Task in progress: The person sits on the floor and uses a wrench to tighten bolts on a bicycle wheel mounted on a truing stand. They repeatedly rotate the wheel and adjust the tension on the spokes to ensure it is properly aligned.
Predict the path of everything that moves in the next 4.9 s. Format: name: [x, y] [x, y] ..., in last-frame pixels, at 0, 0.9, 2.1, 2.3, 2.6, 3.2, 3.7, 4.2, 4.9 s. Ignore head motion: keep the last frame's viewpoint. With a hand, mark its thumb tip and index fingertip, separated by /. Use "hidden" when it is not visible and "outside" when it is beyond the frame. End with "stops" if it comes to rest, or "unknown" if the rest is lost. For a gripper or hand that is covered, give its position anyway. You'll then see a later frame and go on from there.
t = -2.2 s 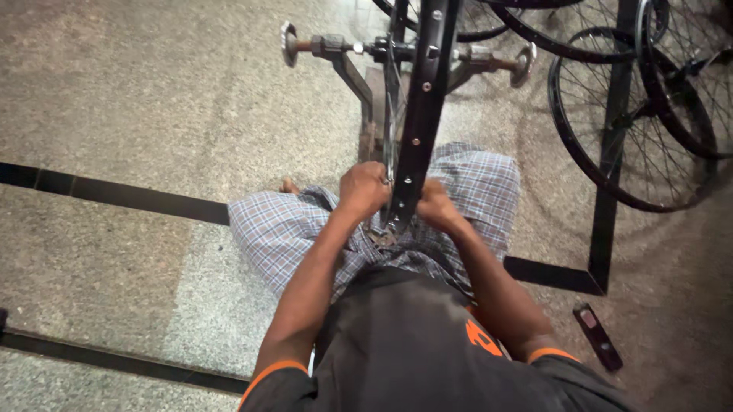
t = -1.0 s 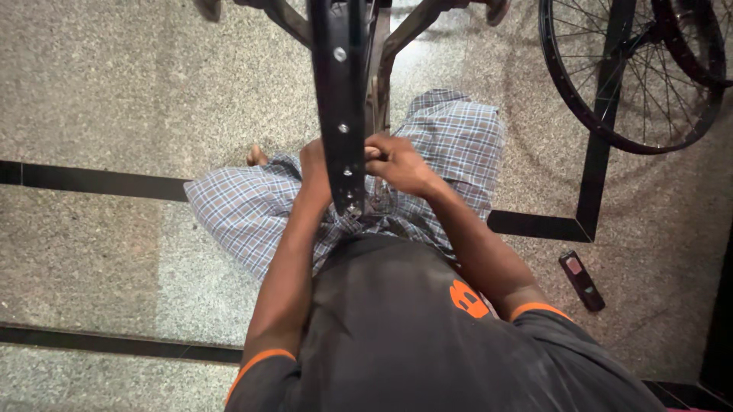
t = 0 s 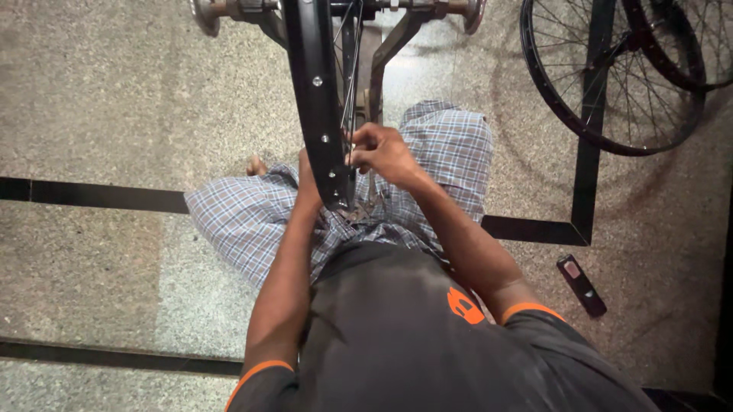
black spoked bicycle wheel: [323, 63] [356, 50] [353, 49] [333, 51] [345, 58] [339, 61] [320, 61] [364, 31] [361, 26]
small ring-shaped metal spoke wrench: [356, 147] hidden hidden [414, 109] [412, 112] [391, 111] [393, 104] [397, 120] hidden
left hand: [354, 156]/[344, 139] [367, 169]/[357, 167] [303, 3]/outside [278, 49]/outside [296, 160]/[319, 161] [325, 155]/[331, 164] [336, 128]/[336, 125] [342, 138]/[341, 149] [336, 137]/[335, 152]
right hand: [351, 155]/[352, 146] [368, 188]/[359, 173] [383, 121]/[377, 112] [406, 116]/[406, 94] [415, 105]/[413, 91] [393, 108]/[391, 96] [398, 103]/[398, 91] [399, 116]/[398, 106] [394, 118]/[391, 110]

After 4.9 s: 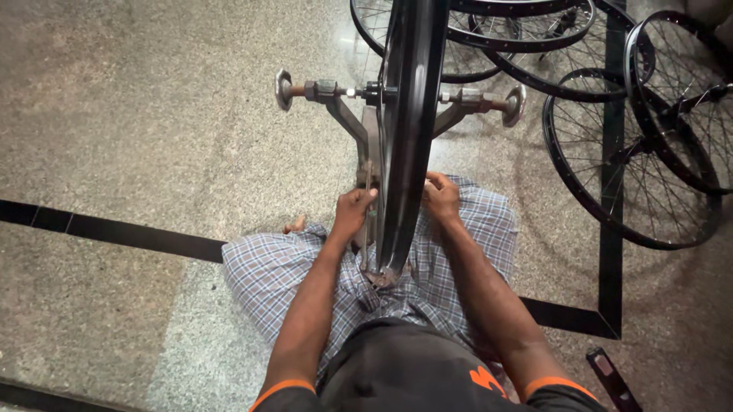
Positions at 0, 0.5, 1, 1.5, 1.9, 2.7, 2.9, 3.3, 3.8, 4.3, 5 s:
black spoked bicycle wheel: [407, 105] [407, 105] [408, 104] [409, 104] [409, 107] [429, 95] [441, 70] [439, 62] [442, 58] [437, 58] [434, 58]
left hand: [375, 192]/[372, 205] [374, 189]/[371, 204] [376, 187]/[373, 202] [375, 187]/[372, 202] [375, 189]/[373, 203] [241, 70]/[271, 72] [341, 150]/[347, 159] [375, 188]/[375, 190] stops
right hand: [425, 181]/[422, 175] [421, 177]/[420, 171] [421, 175]/[419, 171] [421, 175]/[420, 171] [421, 177]/[420, 174] [440, 169]/[432, 171] [438, 166]/[431, 171] [433, 163]/[428, 167] [435, 161]/[428, 162] [427, 163]/[424, 165] [427, 162]/[424, 162]

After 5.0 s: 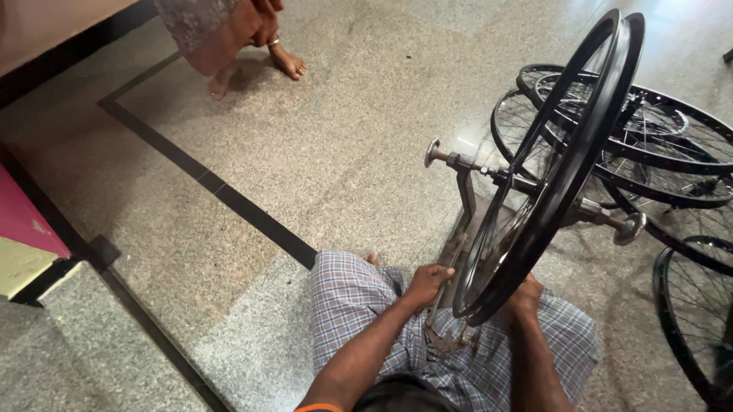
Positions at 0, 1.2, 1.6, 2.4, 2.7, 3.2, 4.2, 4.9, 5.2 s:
black spoked bicycle wheel: [547, 179] [535, 188] [529, 187] [530, 188] [530, 186] [510, 182] [530, 186] stops
right hand: [509, 266]/[505, 265] [504, 268]/[504, 264] [496, 266]/[496, 262] [494, 265]/[493, 263] [495, 267]/[494, 263] [497, 259]/[497, 251] [495, 269]/[493, 267] stops

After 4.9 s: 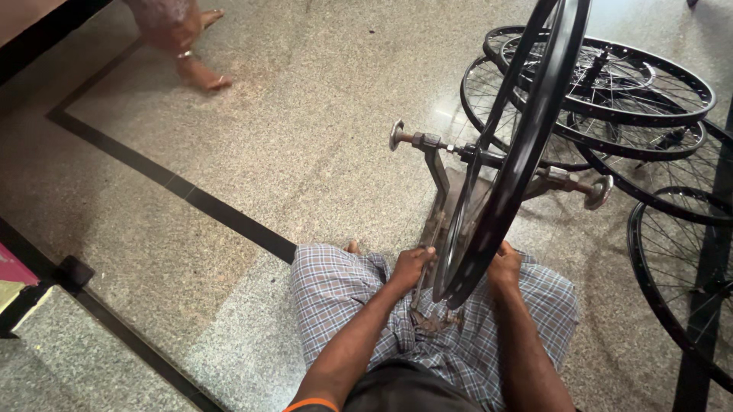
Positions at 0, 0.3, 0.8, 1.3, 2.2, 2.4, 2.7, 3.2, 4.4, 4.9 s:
black spoked bicycle wheel: [513, 158] [515, 157] [510, 159] [509, 163] [507, 165] [507, 166] [507, 166] [501, 167] stops

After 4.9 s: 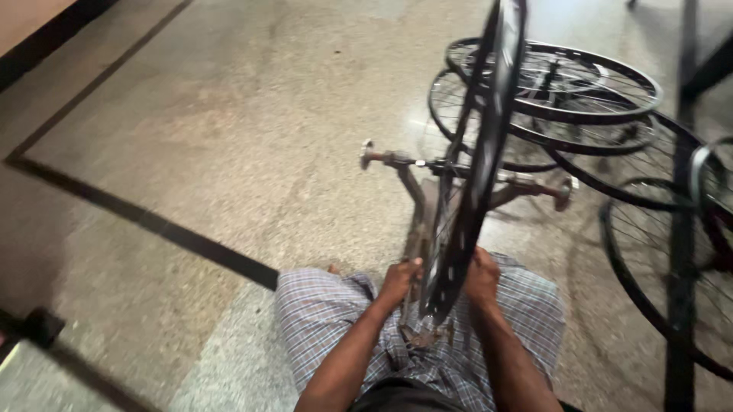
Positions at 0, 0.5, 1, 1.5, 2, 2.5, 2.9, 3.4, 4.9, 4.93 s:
black spoked bicycle wheel: [475, 168] [490, 170] [490, 174] [483, 174] [481, 174] [482, 174] [476, 175] [468, 176] [487, 181] [487, 180]
right hand: [470, 254]/[468, 247] [475, 252]/[470, 256] [477, 255]/[474, 258] [474, 255]/[473, 255] [473, 255]/[472, 254] [472, 256]/[472, 253] [471, 259]/[471, 249] [470, 261]/[469, 249] [465, 268]/[466, 269] [464, 268]/[465, 269]

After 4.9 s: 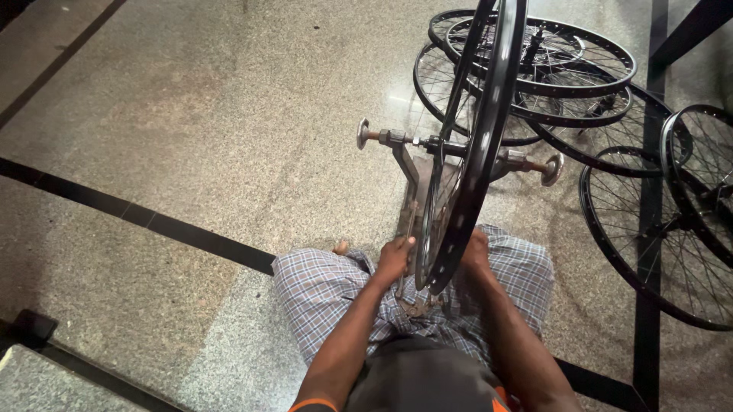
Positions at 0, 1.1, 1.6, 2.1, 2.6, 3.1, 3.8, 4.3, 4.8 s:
black spoked bicycle wheel: [470, 147] [470, 169] [434, 186] [423, 196] [427, 190] [447, 166] [421, 187] [427, 190] [427, 187]
left hand: [413, 239]/[413, 249] [449, 95]/[450, 80] [399, 203]/[410, 217] [379, 242]/[381, 252] [417, 270]/[418, 260] [415, 272]/[416, 254] [417, 276]/[415, 270] [420, 274]/[417, 264] [420, 272]/[418, 262]
right hand: [451, 233]/[452, 234] [447, 241]/[448, 237] [433, 229]/[443, 221] [434, 231]/[446, 228] [434, 231]/[446, 231] [443, 233]/[444, 231] [432, 230]/[442, 227] stops

